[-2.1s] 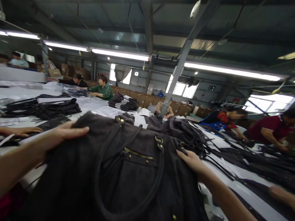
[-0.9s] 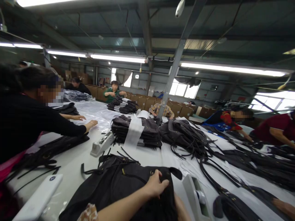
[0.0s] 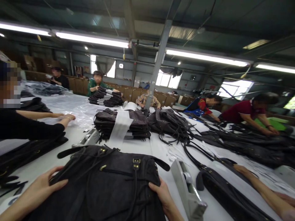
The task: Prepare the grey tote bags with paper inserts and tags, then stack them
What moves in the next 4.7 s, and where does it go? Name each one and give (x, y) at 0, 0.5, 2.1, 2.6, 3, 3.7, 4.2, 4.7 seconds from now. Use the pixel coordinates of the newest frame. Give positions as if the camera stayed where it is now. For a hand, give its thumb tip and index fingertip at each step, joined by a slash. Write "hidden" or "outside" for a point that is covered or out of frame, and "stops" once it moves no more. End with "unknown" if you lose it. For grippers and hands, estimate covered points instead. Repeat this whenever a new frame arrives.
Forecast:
dark grey tote bag: (104, 189) (106, 185) (119, 199) (107, 171) (108, 180) (108, 190) (111, 181) (115, 178)
right hand: (149, 184)/(148, 175) (128, 199)/(121, 183) (124, 180)/(131, 183) (128, 134)/(124, 128) (132, 145)/(128, 142) (138, 161)/(137, 157) (130, 194)/(122, 190) unknown

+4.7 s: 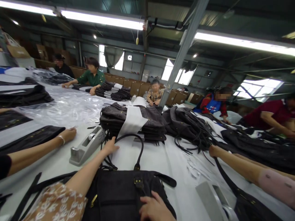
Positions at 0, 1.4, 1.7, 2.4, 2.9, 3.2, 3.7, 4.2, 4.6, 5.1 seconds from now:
dark grey tote bag: (122, 200) hidden (135, 189) (134, 188) (117, 200) (114, 203) (110, 205) (116, 202) (118, 202) (121, 197)
white tag strip: hidden hidden hidden (195, 155) (142, 172) (132, 146) (131, 154) (139, 134) (135, 133) (136, 134)

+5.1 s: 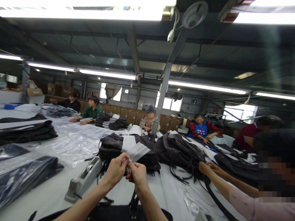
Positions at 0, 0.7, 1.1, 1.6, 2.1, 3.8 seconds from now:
dark grey tote bag: (115, 215) (116, 216) (114, 214) (112, 217) (110, 215) outside
white tag strip: (129, 161) (129, 162) (128, 161) (129, 158) (128, 155) (125, 158)
left hand: (128, 159)/(129, 163) (128, 160)/(129, 163) (129, 157)/(127, 158) (128, 153)/(128, 154) (125, 141)/(126, 143) (122, 184)/(122, 174)
right hand: (127, 158)/(128, 167) (129, 160)/(127, 165) (129, 160)/(126, 167) (131, 159)/(129, 161) (129, 160)/(127, 161) (134, 205)/(139, 203)

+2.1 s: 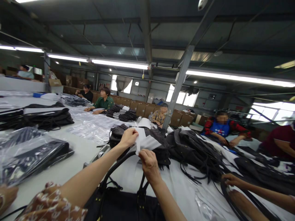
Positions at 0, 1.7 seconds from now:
dark grey tote bag: (120, 207) outside
left hand: (136, 134)/(137, 136) (131, 175)/(131, 165)
right hand: (140, 154)/(138, 155) (143, 198)/(148, 196)

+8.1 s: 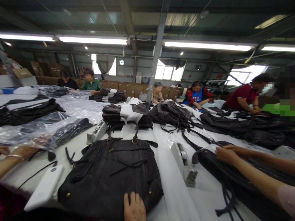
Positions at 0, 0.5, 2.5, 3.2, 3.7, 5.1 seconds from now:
dark grey tote bag: (113, 177) (113, 172) (123, 158) (124, 159) (123, 166) (113, 165)
right hand: (127, 207)/(125, 192) (161, 175)/(161, 169) (159, 154)/(153, 156) (166, 151)/(161, 160) (149, 152)/(144, 151) unknown

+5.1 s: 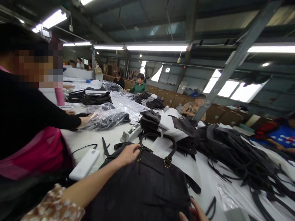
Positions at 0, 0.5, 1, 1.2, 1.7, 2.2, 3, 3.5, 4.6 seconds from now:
dark grey tote bag: (141, 192) (133, 171) (132, 166) (131, 166) (133, 170) (128, 168) (130, 173) (126, 171) (139, 185)
left hand: (139, 152)/(142, 149) (118, 148)/(120, 152) (124, 151)/(122, 151) (118, 151)/(115, 150) (130, 149)/(131, 149) (110, 159)/(115, 162) (96, 165)/(102, 162) (111, 177)/(111, 171) (112, 168)/(120, 155)

